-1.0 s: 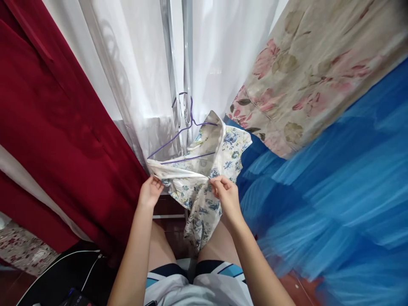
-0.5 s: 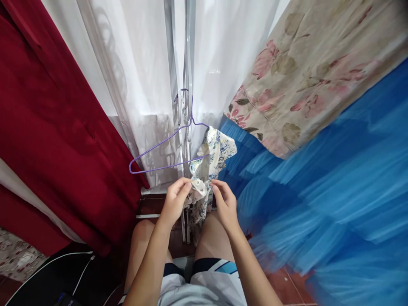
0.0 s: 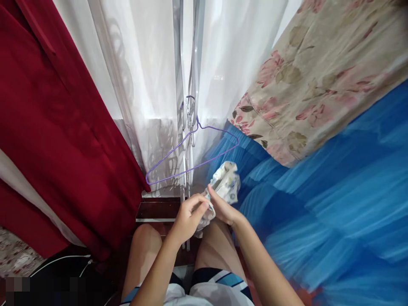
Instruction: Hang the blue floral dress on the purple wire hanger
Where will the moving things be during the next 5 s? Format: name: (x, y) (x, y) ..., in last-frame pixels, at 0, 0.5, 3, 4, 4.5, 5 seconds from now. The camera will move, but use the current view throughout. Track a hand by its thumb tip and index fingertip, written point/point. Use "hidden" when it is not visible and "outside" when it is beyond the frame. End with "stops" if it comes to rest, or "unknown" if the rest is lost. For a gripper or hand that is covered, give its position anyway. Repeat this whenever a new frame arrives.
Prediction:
blue floral dress: (220, 191) (215, 267) (193, 191) hidden hidden (174, 203)
purple wire hanger: (194, 146) (194, 146) (194, 146) hidden hidden (184, 143)
left hand: (209, 206)/(213, 209) (201, 253)/(202, 246) (133, 163)/(139, 164) unknown
right hand: (209, 185)/(203, 201) (219, 267)/(211, 264) unknown

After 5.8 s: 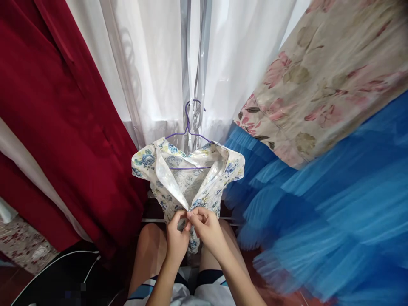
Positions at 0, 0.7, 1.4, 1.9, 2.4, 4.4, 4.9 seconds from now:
blue floral dress: (188, 189) (182, 187) (184, 181) (197, 209) (211, 241) (194, 189) (130, 240)
purple wire hanger: (188, 143) (188, 143) (188, 143) (188, 143) (188, 143) (165, 129) (169, 180)
left hand: (189, 219)/(190, 217) (188, 197)/(192, 194) (124, 146)/(128, 148) (184, 182)/(186, 185) (209, 218)/(213, 213) (164, 135)/(159, 145) (216, 164)/(212, 171)
right hand: (187, 213)/(189, 223) (194, 150)/(193, 156) (193, 178)/(196, 184) (208, 198)/(212, 206) (221, 217)/(215, 217) (238, 149)/(223, 163) (204, 208)/(211, 168)

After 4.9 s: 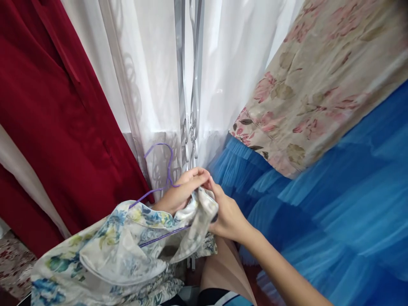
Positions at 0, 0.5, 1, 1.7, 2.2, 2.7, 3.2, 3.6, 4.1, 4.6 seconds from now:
blue floral dress: (127, 255) (186, 196) (180, 200) (185, 211) (189, 205) (199, 197) (194, 194) (196, 195) (201, 198) (215, 195)
purple wire hanger: (167, 191) (205, 133) (193, 147) (193, 152) (200, 151) stops
right hand: (202, 219)/(207, 179) (234, 173)/(238, 150) (228, 185)/(228, 159) (229, 190)/(228, 163) (188, 229)/(188, 238) (197, 234)/(201, 250) (211, 176)/(209, 185) (205, 167)/(201, 173) (199, 176)/(203, 185) (219, 196)/(219, 204)

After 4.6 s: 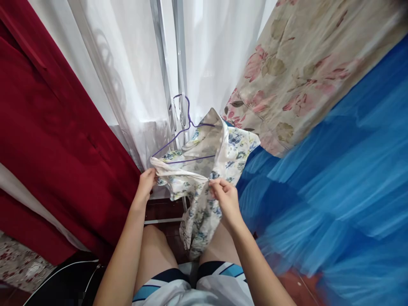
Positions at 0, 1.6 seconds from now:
blue floral dress: (207, 180) (198, 218)
left hand: (158, 170)/(158, 172) (144, 192)/(145, 192)
right hand: (211, 180)/(211, 188) (215, 199)/(207, 195)

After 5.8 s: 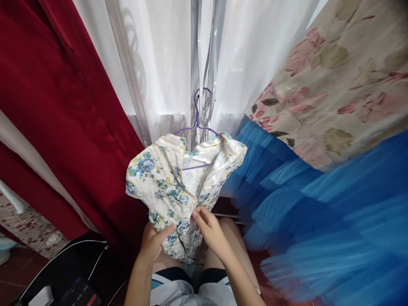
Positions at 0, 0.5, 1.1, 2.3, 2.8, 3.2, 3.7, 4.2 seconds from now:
blue floral dress: (180, 196) (181, 192) (189, 185) (191, 178) (209, 216) (223, 242) (198, 195) (195, 177)
left hand: (173, 222)/(169, 207) (163, 214)/(155, 204) (195, 222)/(197, 226) (123, 133)/(129, 140) (204, 189)/(206, 194) (217, 215)/(229, 218) (161, 186)/(160, 190) (152, 126)/(158, 127)
right hand: (193, 212)/(194, 218) (192, 215)/(196, 225) (197, 200)/(194, 207) (195, 179)/(199, 187) (210, 202)/(213, 213) (240, 237)/(232, 235) (219, 140)/(223, 146) (219, 144)/(218, 147)

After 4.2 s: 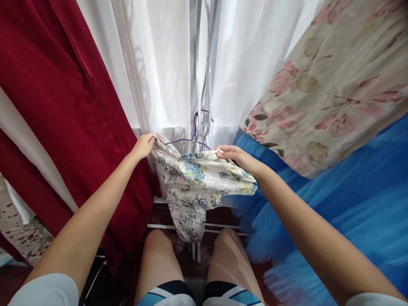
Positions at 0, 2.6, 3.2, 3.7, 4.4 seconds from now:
blue floral dress: (196, 185) (203, 199) (215, 189) (214, 189) (216, 180)
left hand: (156, 139)/(161, 140) (171, 226)/(169, 219) (211, 226)/(213, 232) (206, 202)/(206, 193) (152, 157)/(154, 157)

